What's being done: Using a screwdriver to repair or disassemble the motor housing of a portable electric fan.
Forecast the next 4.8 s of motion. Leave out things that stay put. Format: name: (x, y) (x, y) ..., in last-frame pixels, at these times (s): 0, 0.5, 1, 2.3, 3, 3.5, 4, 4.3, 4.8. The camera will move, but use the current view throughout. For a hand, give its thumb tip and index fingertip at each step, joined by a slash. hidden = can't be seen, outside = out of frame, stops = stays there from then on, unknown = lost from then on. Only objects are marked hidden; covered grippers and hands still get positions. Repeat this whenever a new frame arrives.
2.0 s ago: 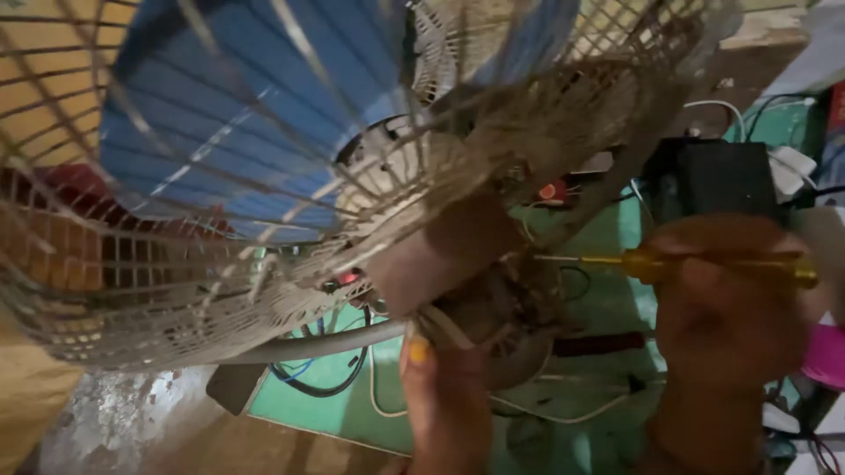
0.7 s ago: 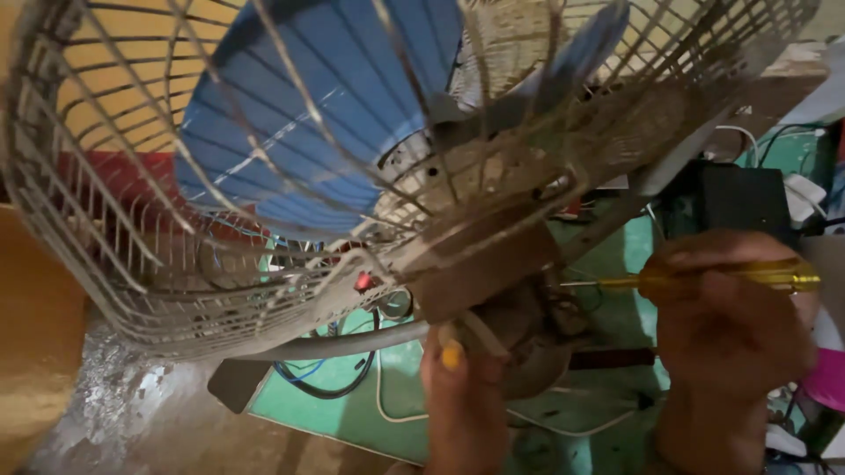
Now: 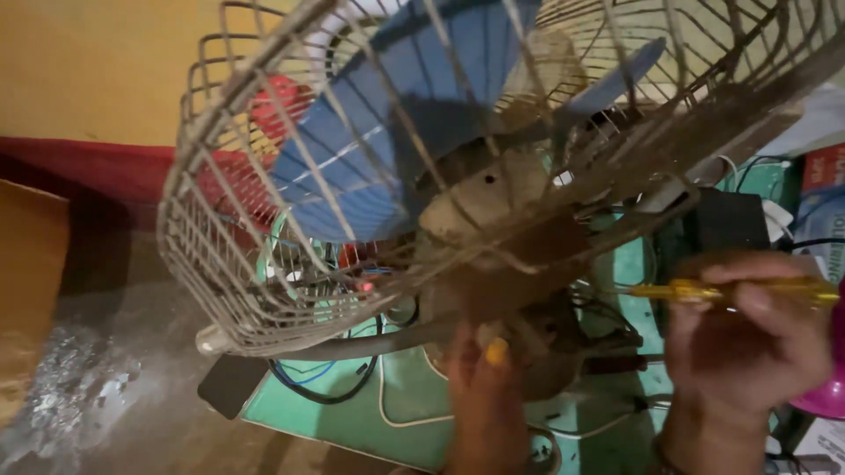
yellow-handled screwdriver: (706, 292) outside outside hidden hidden (576, 458) (562, 458) (565, 455) (559, 449)
caged electric fan with blue blades: (482, 191) (496, 195) (488, 209) (484, 193) (489, 202) (488, 203) (476, 208) (477, 213) (483, 215)
left hand: (493, 351)/(479, 304) (508, 351)/(491, 308) (502, 360)/(496, 306) (434, 376)/(439, 330) (410, 363)/(436, 310) (399, 390)/(421, 324) (418, 365)/(425, 309) (408, 367)/(419, 310) (411, 374)/(427, 317)
right hand: (701, 289)/(743, 279) outside outside unknown

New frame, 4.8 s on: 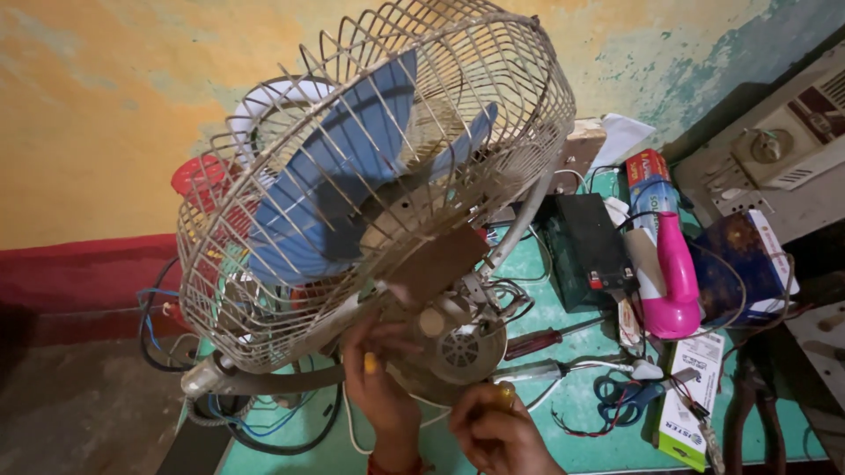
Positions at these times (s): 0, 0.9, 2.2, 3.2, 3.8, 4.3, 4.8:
yellow-handled screwdriver: (502, 395) (497, 392) (544, 416) (637, 381) (677, 373) (622, 404) (566, 404)
left hand: (369, 357)/(373, 315) (362, 366)/(373, 320) (361, 363)/(367, 324) (387, 354)/(392, 315) (438, 348)/(419, 310) (437, 349)/(413, 303) (425, 347)/(412, 301)
right hand: (482, 429)/(462, 423) (478, 425)/(460, 420) (566, 363)/(531, 405) (658, 377)/(634, 366) (687, 392)/(690, 371) (633, 431)/(639, 413) (575, 422)/(601, 405)

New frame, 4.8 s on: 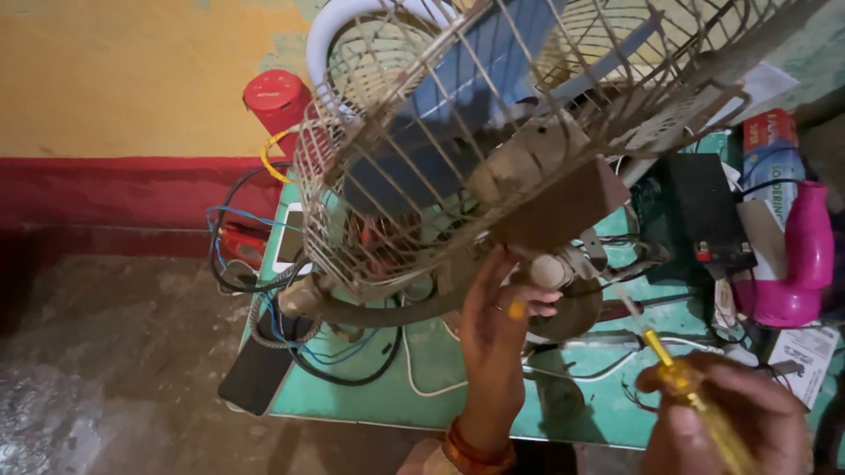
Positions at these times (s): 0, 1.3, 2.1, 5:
yellow-handled screwdriver: (680, 383) (674, 315) (699, 311) (610, 405)
caged electric fan with blue blades: (519, 165) (510, 157) (514, 165) (550, 140)
left hand: (520, 300)/(501, 250) (467, 302)/(484, 254) (461, 305)/(487, 258) (466, 356)/(450, 295)
right hand: (692, 404)/(724, 389) (697, 326)/(697, 313) (737, 329)/(723, 308) outside/(646, 451)

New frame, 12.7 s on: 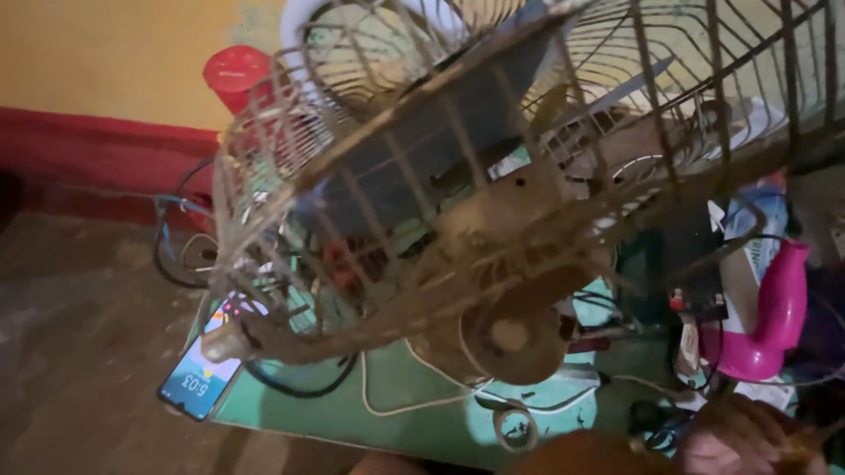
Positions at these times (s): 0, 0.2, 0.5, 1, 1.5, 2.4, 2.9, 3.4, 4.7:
yellow-handled screwdriver: hidden (774, 449) (776, 448) (653, 426) (610, 386) (594, 369) (599, 370) (614, 372) (606, 373)
caged electric fan with blue blades: (495, 218) (495, 218) (495, 218) (492, 209) (490, 200) (475, 189) (471, 194) (477, 195) (484, 203)
right hand: (792, 456)/(784, 439) (803, 471)/(783, 447) outside/(771, 444) (693, 464)/(689, 439) (653, 419)/(630, 402) (633, 392)/(619, 369) (642, 394)/(621, 378) (667, 412)/(639, 384) (648, 398)/(627, 383)

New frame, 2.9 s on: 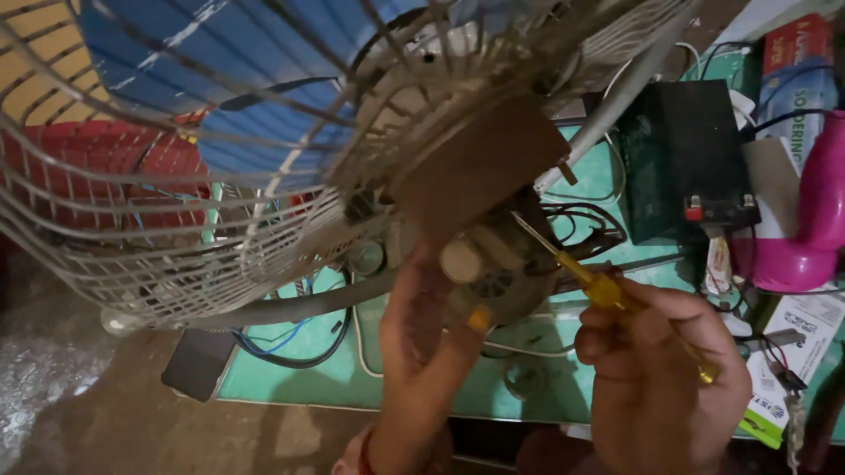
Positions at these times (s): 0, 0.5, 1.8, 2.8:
yellow-handled screwdriver: (607, 293) (626, 293) (617, 296) (612, 294)
left hand: (474, 326)/(439, 246) (476, 327)/(441, 243) (486, 325)/(452, 233) (483, 327)/(447, 240)
right hand: (661, 314)/(635, 299) (694, 331)/(658, 303) (671, 319)/(644, 305) (690, 320)/(643, 302)

